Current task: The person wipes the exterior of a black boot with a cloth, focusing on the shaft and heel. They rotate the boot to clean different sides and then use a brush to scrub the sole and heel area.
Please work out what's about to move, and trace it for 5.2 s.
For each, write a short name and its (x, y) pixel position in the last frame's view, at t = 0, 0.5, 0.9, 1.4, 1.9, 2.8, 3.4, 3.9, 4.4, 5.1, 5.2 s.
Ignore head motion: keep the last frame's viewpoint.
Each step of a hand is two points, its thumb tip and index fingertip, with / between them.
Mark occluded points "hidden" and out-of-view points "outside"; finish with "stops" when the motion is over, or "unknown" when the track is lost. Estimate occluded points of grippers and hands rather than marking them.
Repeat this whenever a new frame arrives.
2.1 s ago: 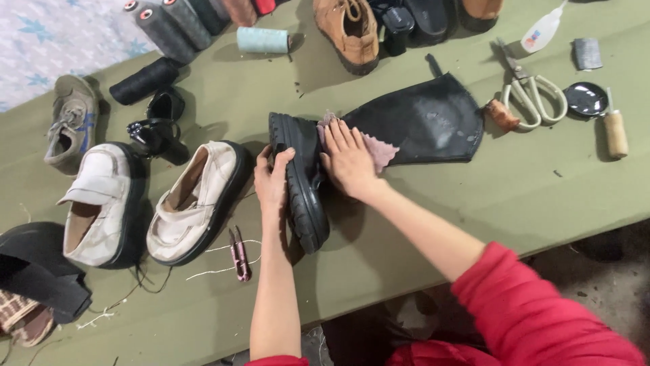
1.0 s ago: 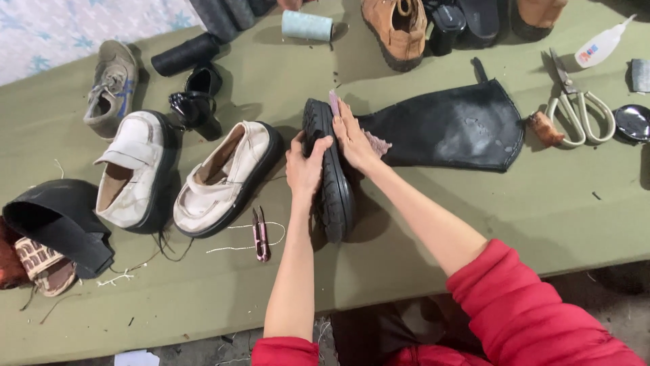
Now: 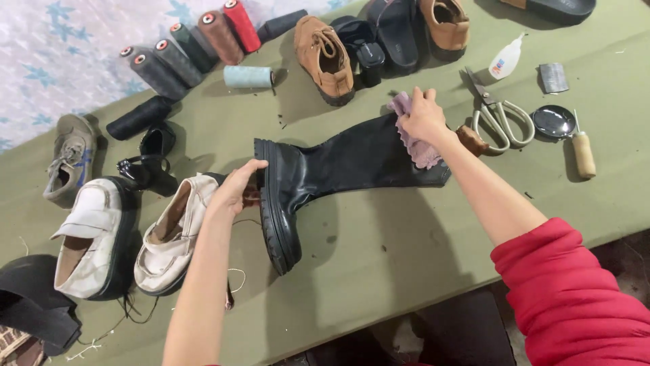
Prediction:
tall black leather boot: (343, 163) (318, 111) (330, 149) (327, 171) (332, 162) (329, 174) (328, 173) (329, 168) (329, 170) (329, 167) (331, 164)
pink cleaning cloth: (416, 137) (436, 74) (428, 126) (424, 137) (324, 176) (387, 165) (383, 169) (383, 163) (385, 176) (387, 168) (388, 162)
left hand: (270, 158)/(243, 167) (237, 152)/(223, 112) (236, 209)/(251, 176) (262, 225)/(249, 189) (279, 187)/(225, 179) (266, 193)/(226, 190) (261, 213)/(227, 208) (261, 215)/(229, 209) (259, 216)/(233, 210) (258, 219)/(233, 207) (256, 214)/(232, 205)
right hand: (405, 120)/(414, 97) (440, 58)/(428, 50) (430, 120)/(432, 110) (419, 119)/(439, 114) (307, 164)/(315, 129) (366, 175)/(380, 134) (378, 201)/(374, 157) (376, 198)/(375, 151) (385, 189)/(382, 147) (377, 179)/(370, 148) (366, 174)/(360, 143)

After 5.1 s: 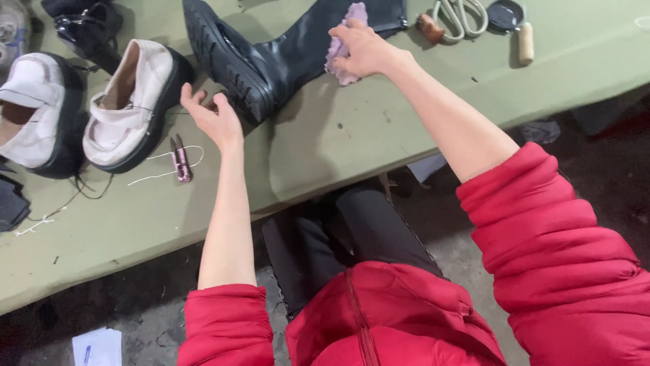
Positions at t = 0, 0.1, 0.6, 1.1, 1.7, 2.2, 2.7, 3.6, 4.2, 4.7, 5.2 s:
tall black leather boot: (290, 57) (293, 55) (297, 59) (292, 46) (295, 47) (294, 47) (294, 47) (297, 43) (300, 47) (301, 61) (299, 61)
pink cleaning cloth: (345, 45) (347, 40) (343, 40) (229, 35) (280, 56) (280, 56) (280, 56) (280, 56) (264, 42) outside outside
left hand: (215, 99)/(188, 85) (213, 94)/(187, 84) (231, 55)/(174, 57) (224, 55)/(173, 55) (218, 58)/(178, 61) (200, 65)/(194, 65) (200, 69)/(196, 65) (225, 55)/(188, 57) (239, 65)/(179, 50) (240, 67)/(181, 58) (238, 67)/(179, 59)
right hand: (336, 63)/(331, 32) (325, 59)/(321, 27) (336, 54)/(346, 23) (244, 49)/(223, 8) (334, 45)/(337, 20) (375, 47)/(381, 32) (382, 47)/(383, 36) (321, 49)/(316, 25) (271, 74)/(255, 52) (353, 33)/(338, 4) (338, 26)/outside

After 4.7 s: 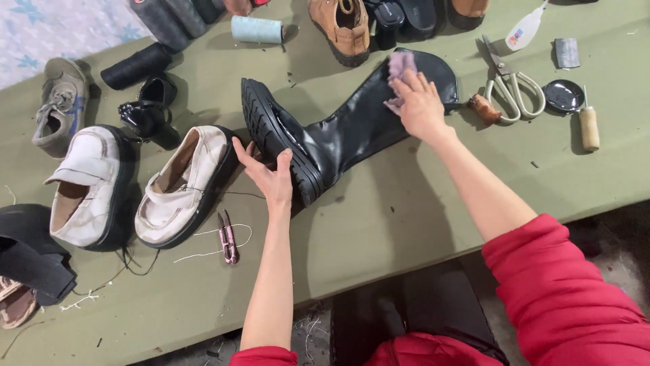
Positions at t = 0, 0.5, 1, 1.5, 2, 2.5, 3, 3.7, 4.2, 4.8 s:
tall black leather boot: (345, 132) (344, 134) (341, 131) (343, 134) (343, 136) (344, 136) (344, 131) (349, 132) (352, 126) (356, 123)
pink cleaning cloth: (400, 77) (390, 85) (370, 96) (381, 77) (407, 87) (425, 76) (362, 82) (312, 149) (281, 113) (263, 85)
left hand: (292, 151)/(236, 141) (290, 151)/(233, 142) (284, 151)/(233, 141) (282, 151)/(233, 141) (291, 149)/(232, 139) (290, 147)/(234, 140) (291, 152)/(233, 141) (289, 151)/(238, 144) (285, 154)/(255, 138) (279, 157)/(257, 131)
right hand: (400, 110)/(387, 83) (387, 106)/(381, 80) (365, 120)/(363, 96) (376, 94)/(374, 74) (395, 119)/(402, 89) (408, 104)/(416, 76) (355, 110)/(347, 81) (315, 145)/(308, 126) (288, 109)/(275, 92) (264, 68)/(253, 95)

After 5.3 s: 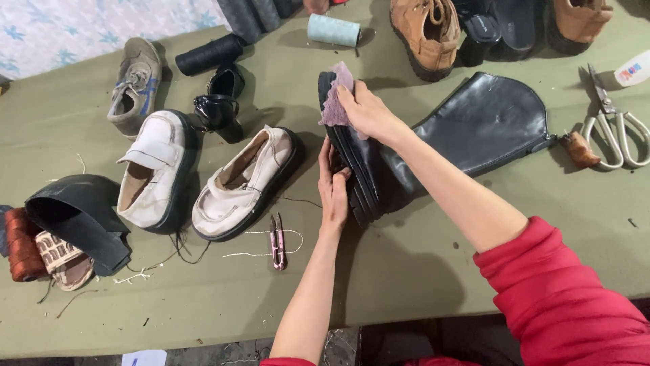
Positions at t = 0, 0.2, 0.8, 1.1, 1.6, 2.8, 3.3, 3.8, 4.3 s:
tall black leather boot: (429, 142) (430, 142) (431, 141) (426, 153) (431, 148) (432, 151) (429, 151) (424, 151) (423, 157)
pink cleaning cloth: (336, 98) (337, 85) (350, 78) (361, 119) (381, 137) (379, 155) (379, 155) (421, 144) (479, 104)
left hand: (348, 172)/(329, 136) (350, 171)/(331, 135) (348, 171)/(334, 136) (349, 166)/(328, 133) (356, 162)/(333, 133) stops
right hand: (333, 87)/(347, 87) (339, 72)/(348, 83) (361, 66)/(356, 96) (357, 117)/(365, 132) (389, 157)/(384, 136) (384, 164)/(382, 138) (385, 163)/(381, 141) (438, 163)/(428, 137) (469, 129)/(467, 97)

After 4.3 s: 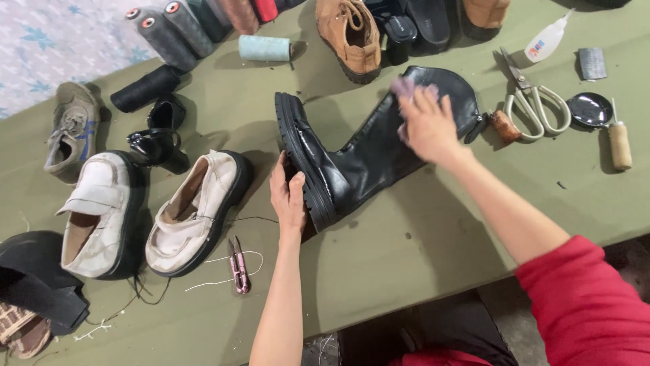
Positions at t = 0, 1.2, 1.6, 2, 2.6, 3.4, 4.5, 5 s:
tall black leather boot: (366, 158) (365, 161) (366, 159) (367, 161) (369, 159) (371, 147) stops
pink cleaning cloth: (408, 100) (414, 100) (413, 84) (383, 129) (422, 98) (353, 154) (299, 101) (322, 107)
right hand: (404, 124)/(397, 95) (406, 122)/(402, 98) (401, 98)/(404, 75) (374, 155)/(370, 126) (409, 125)/(410, 98) (348, 146)/(335, 133) (295, 88)/(304, 104) (318, 88)/(318, 106)

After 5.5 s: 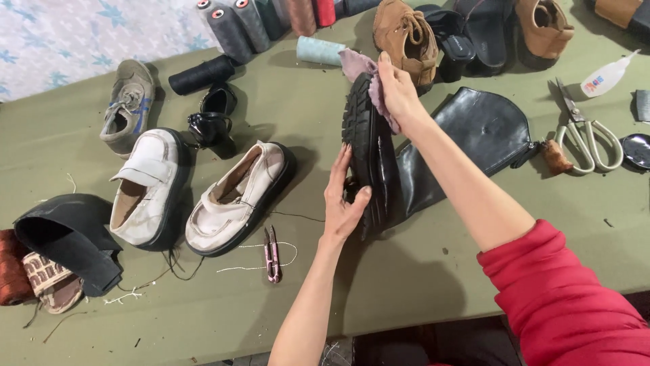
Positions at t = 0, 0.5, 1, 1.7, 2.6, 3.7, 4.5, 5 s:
tall black leather boot: (418, 168) (422, 165) (431, 170) (432, 173) (414, 162) (423, 164) (428, 170) (424, 170)
pink cleaning cloth: (370, 81) (373, 70) (384, 84) (401, 72) (356, 132) (364, 86) (374, 77) (376, 66)
left hand: (370, 187)/(350, 148) (377, 196)/(360, 156) (382, 206)/(366, 162) (373, 193)/(363, 158) (345, 166)/(353, 160) (362, 183)/(359, 161) (371, 190)/(363, 163) (361, 181)/(364, 160)
right hand: (383, 54)/(383, 87) (378, 57)/(370, 62) (382, 57)/(379, 48) (415, 43)/(409, 68) (353, 146)/(361, 114) (365, 72)/(360, 77) (367, 47)/(375, 75) (392, 40)/(394, 66)

